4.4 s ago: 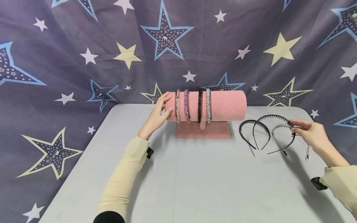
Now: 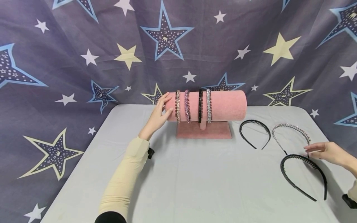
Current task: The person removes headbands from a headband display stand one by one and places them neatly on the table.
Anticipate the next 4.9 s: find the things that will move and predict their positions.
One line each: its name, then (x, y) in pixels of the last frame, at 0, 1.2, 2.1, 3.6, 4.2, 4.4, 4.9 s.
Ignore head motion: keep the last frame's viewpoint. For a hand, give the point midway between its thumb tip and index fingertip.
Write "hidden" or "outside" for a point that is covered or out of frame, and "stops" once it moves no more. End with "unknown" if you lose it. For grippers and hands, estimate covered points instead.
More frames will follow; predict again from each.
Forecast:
right hand: (300, 152) (255, 133) (222, 125) (204, 113) (204, 112) (204, 112) (207, 111)

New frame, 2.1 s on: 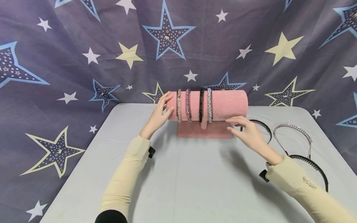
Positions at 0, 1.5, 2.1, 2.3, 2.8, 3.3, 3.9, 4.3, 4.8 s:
silver rhinestone black headband: (210, 105) (210, 103) (210, 104) (211, 103) (214, 103) (218, 102) (222, 102) (224, 103) (227, 103)
right hand: (223, 125) (205, 112) (204, 111) (205, 111) (208, 110) (212, 109) (218, 107) (221, 106) (224, 105)

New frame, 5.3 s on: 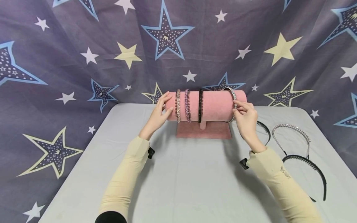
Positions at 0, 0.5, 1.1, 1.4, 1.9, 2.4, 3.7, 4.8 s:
silver rhinestone black headband: (233, 103) (238, 104) (242, 104) (245, 105) (248, 105) (252, 109) (253, 133) (258, 158)
right hand: (230, 105) (236, 104) (242, 104) (247, 104) (251, 103) (258, 104) (261, 122) (264, 142)

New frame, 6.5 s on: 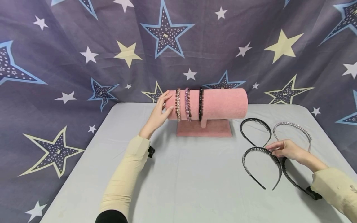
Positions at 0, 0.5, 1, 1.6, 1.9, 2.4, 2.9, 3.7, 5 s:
right hand: (264, 151) (263, 152) (263, 150) (255, 135) (247, 131) (230, 123) (216, 116) (202, 112) (194, 109)

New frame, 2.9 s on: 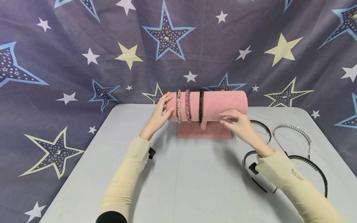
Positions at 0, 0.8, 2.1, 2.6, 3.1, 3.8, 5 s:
dark beaded headband: (201, 106) (201, 106) (201, 105) (203, 105) (205, 105) (208, 105) (210, 104)
right hand: (216, 118) (203, 113) (194, 110) (196, 110) (199, 110) (203, 108) (204, 105)

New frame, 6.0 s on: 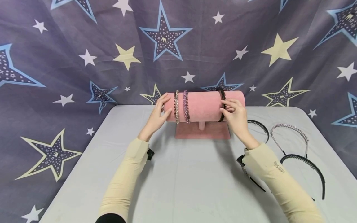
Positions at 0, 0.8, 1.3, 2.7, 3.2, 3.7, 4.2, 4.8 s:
dark beaded headband: (223, 105) (233, 104) (239, 104) (250, 107) (253, 110) (249, 119) (244, 130) (238, 140)
right hand: (217, 105) (228, 104) (234, 104) (250, 104) (256, 107) (259, 113) (255, 122) (246, 130)

